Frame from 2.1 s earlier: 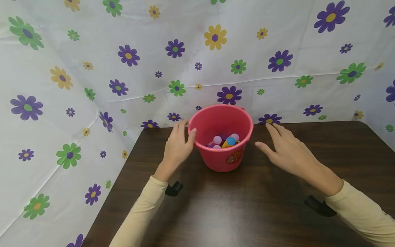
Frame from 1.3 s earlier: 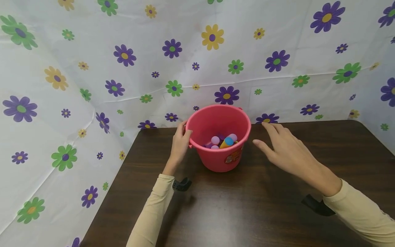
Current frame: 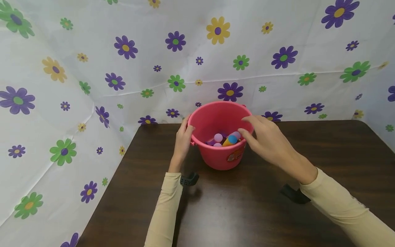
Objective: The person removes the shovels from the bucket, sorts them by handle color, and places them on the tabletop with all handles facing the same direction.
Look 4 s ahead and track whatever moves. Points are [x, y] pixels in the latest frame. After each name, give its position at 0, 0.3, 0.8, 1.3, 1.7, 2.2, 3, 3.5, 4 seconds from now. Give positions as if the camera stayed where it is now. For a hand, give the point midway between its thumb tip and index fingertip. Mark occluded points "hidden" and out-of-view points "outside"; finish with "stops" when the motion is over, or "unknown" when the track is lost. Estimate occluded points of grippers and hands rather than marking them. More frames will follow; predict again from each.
right hand: [242, 128] [227, 128] [218, 130] [212, 135] [210, 138] [211, 144] [210, 141] [211, 142] [216, 138]

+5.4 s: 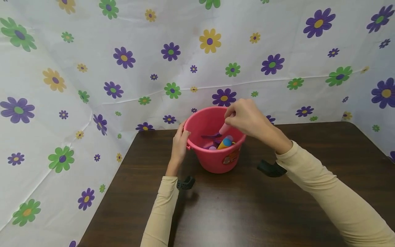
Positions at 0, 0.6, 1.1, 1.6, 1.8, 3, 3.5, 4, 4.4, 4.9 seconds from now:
purple rounded shovel with pink handle: [221, 132] [235, 115] [255, 104] [270, 109] [273, 110] [275, 129] [274, 133] [270, 136] [269, 140] [266, 140]
right hand: [227, 119] [245, 101] [275, 92] [290, 100] [292, 103] [284, 126] [279, 130] [275, 139] [275, 143] [271, 143]

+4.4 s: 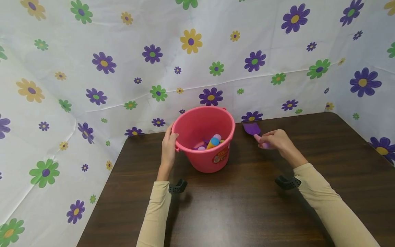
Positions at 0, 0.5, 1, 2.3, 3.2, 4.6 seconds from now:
purple rounded shovel with pink handle: [256, 136] [254, 136] [251, 136] [252, 138] [252, 138] [250, 141]
right hand: [262, 139] [258, 139] [256, 139] [256, 140] [255, 146] [257, 135]

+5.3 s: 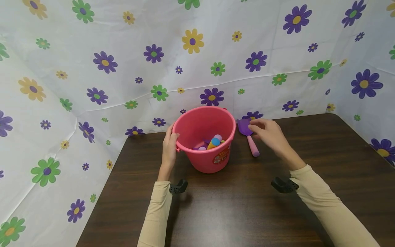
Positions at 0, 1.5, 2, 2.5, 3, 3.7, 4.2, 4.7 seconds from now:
right hand: [250, 124] [229, 124] [225, 124] [223, 124] [213, 126] [208, 135] [208, 134] [210, 140]

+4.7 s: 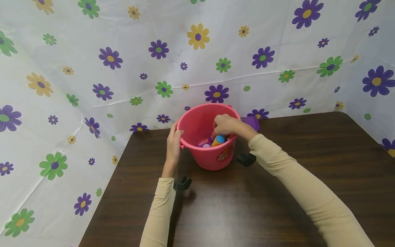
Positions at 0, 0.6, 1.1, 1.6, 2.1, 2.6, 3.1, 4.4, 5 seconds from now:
purple square shovel with pink handle: hidden hidden hidden [211, 140] [211, 139] [211, 139] [214, 137] [215, 118] [217, 111]
right hand: [215, 137] [215, 139] [215, 140] [215, 136] [218, 133] [217, 134] [215, 134] [218, 116] [221, 110]

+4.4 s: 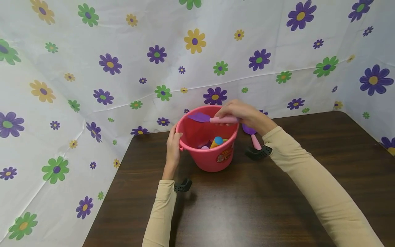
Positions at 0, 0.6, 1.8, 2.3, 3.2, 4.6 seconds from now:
purple square shovel with pink handle: [212, 120] [215, 113] [231, 104] [239, 105] [251, 110] [267, 122]
right hand: [216, 117] [219, 111] [233, 104] [241, 104] [254, 110] [270, 122]

